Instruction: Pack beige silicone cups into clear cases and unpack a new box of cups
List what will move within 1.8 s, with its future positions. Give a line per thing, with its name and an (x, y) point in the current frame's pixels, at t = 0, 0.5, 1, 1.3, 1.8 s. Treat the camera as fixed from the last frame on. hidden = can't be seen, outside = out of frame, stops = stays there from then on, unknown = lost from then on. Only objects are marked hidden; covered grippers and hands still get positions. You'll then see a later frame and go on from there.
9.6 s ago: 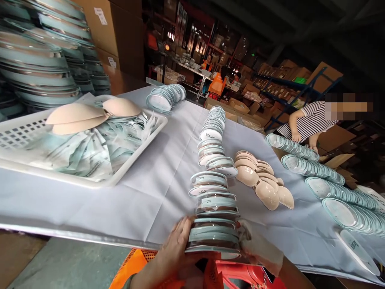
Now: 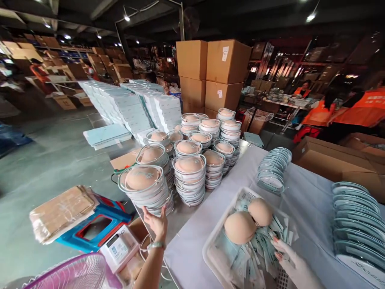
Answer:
row of empty clear cases with teal rims: (360, 229) (360, 229) (360, 229) (360, 229) (352, 238)

